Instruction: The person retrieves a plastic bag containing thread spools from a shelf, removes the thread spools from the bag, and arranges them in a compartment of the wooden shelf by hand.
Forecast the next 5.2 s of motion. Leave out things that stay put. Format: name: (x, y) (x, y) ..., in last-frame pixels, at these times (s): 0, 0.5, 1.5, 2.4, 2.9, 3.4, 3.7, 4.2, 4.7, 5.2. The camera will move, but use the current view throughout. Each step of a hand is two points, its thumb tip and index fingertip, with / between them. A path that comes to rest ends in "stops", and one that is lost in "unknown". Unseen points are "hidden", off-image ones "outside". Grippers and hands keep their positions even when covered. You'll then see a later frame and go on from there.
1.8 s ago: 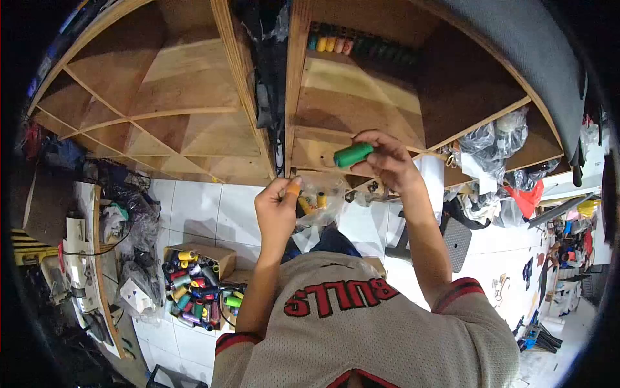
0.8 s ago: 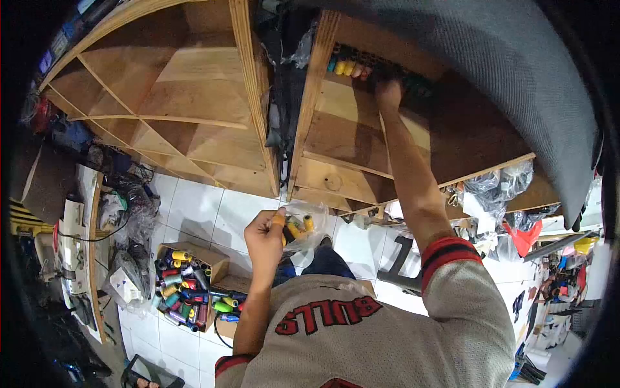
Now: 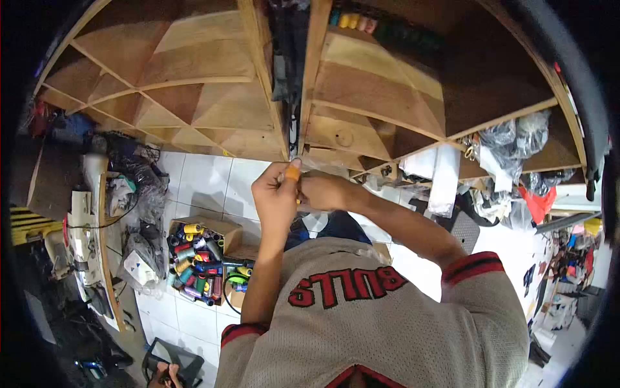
clear plastic bag of thread spools: (315, 199) (324, 197) (327, 186) (311, 185) (301, 187) (314, 197) (308, 200) (316, 191) (322, 185) (314, 184)
slim yellow thread spool: hidden hidden (383, 122) (389, 50) (389, 30) stops
yellow thread spool with blue tip: hidden hidden hidden hidden hidden hidden hidden (344, 166) (413, 42) (406, 38)
left hand: (298, 164)/(300, 175) (305, 173)/(306, 179) (298, 161)/(302, 171) (281, 172)/(285, 181) (271, 173)/(275, 182) (293, 173)/(294, 181) (292, 173)/(295, 185) (289, 169)/(291, 176) (292, 165)/(295, 175) (283, 170)/(287, 176)
right hand: (301, 196)/(301, 193) (283, 200)/(284, 195) (391, 126)/(386, 108) (387, 28)/(396, 22) (367, 71)/(358, 67) (298, 193)/(299, 190) (306, 197)/(308, 191) (347, 179)/(342, 153) (411, 46)/(416, 40) (396, 31)/(405, 28)

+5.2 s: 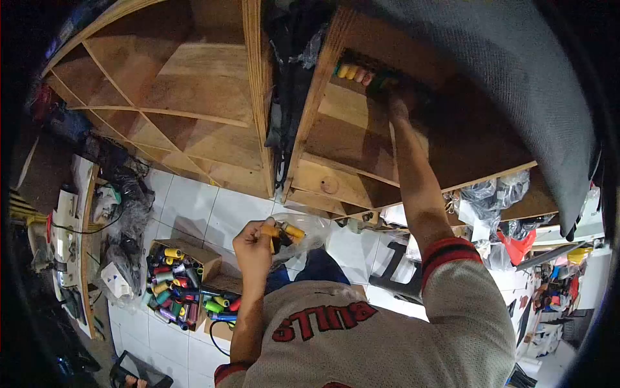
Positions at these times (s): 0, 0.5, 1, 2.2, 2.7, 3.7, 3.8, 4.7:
clear plastic bag of thread spools: (298, 237) (296, 235) (289, 250) (311, 243) (312, 243) (304, 239) (305, 238) (294, 254)
yellow thread spool with blue tip: (400, 97) (395, 92) (391, 88) stops
yellow thread spool: hidden hidden hidden (393, 176) (404, 92) (398, 91) stops
left hand: (270, 221)/(273, 227) (267, 223)/(270, 228) (273, 223)/(276, 232) (290, 221)/(291, 230) (291, 227)/(293, 235) (282, 227)/(284, 235) (281, 226)/(284, 233) (276, 235)/(277, 241)
right hand: (391, 86)/(400, 82) (393, 86)/(400, 83) (289, 251)/(285, 247) (404, 180)/(395, 170) (406, 90)/(407, 91) (402, 88)/(406, 89) (403, 92)/(405, 93) (267, 259)/(258, 249)

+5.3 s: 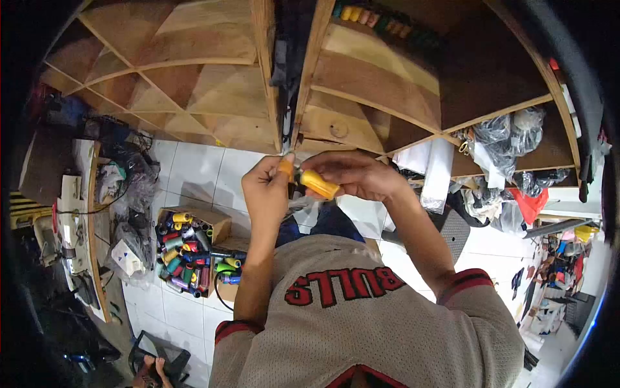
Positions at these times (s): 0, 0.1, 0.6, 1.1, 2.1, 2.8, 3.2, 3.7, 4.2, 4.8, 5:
clear plastic bag of thread spools: (308, 189) (317, 181) (333, 180) (319, 177) (321, 179) (321, 179) (317, 174) (314, 173) (314, 174) (311, 179) (305, 178)
golden yellow thread spool: (319, 184) (348, 171) (422, 50) (411, 35) stops
orange-yellow thread spool: hidden hidden hidden hidden hidden (323, 168) (434, 53) (420, 40) stops
orange-yellow thread spool: hidden hidden hidden hidden hidden hidden (314, 171) (310, 172) (306, 171) (305, 177) (295, 177)
left hand: (289, 158)/(291, 167) (295, 156)/(298, 165) (305, 162)/(306, 173) (292, 164)/(295, 173) (304, 154)/(303, 160) (298, 148)/(301, 158) (292, 150)/(294, 159) (287, 157)/(290, 166) (287, 158)/(290, 167) (284, 161)/(289, 170) (281, 158)/(285, 167)
right hand: (329, 179)/(307, 165) (362, 166)/(332, 149) (419, 53)/(426, 52) (404, 36)/(417, 38) (283, 187)/(272, 182) (330, 176)/(321, 171) (431, 54)/(435, 52) (415, 42)/(427, 43) (417, 44)/(428, 48) (421, 49)/(411, 48) (328, 174)/(311, 174)

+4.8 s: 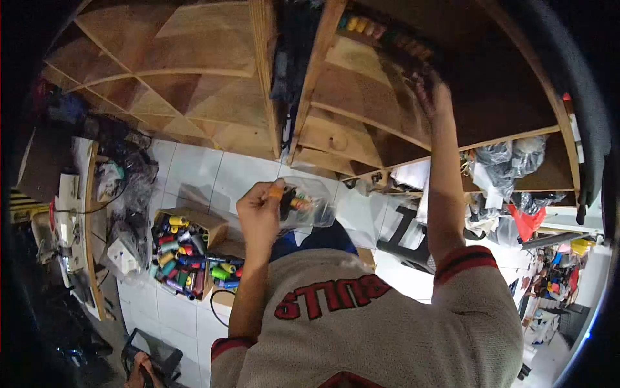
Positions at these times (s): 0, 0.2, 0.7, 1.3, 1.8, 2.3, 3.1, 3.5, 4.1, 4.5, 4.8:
clear plastic bag of thread spools: (306, 203) (300, 202) (300, 202) (309, 203) (314, 190) (308, 191) (302, 190) (314, 195) (311, 198) (312, 191) (311, 190)
orange-yellow thread spool: (300, 204) (291, 203) (303, 203) (322, 202) (438, 85) (433, 60) stops
dark blue thread spool: hidden hidden hidden hidden hidden hidden hidden hidden (373, 132) (433, 89) (432, 89)
left hand: (280, 184)/(284, 193) (277, 181)/(280, 191) (286, 186)/(287, 196) (295, 172)/(298, 179) (290, 167)/(292, 177) (279, 172)/(282, 178) (278, 173)/(280, 180) (291, 178)/(293, 182) (286, 176)/(288, 183) (285, 173)/(287, 178) (284, 170)/(287, 179)
right hand: (427, 67)/(417, 65) (323, 203)/(306, 201) (285, 199)/(286, 198) (331, 202)/(321, 189) (442, 82)/(445, 80) (434, 56)/(440, 58) (407, 76)/(398, 73) (281, 203)/(279, 197) (380, 136)/(388, 114) (423, 83)/(438, 84) (422, 86)/(435, 88)

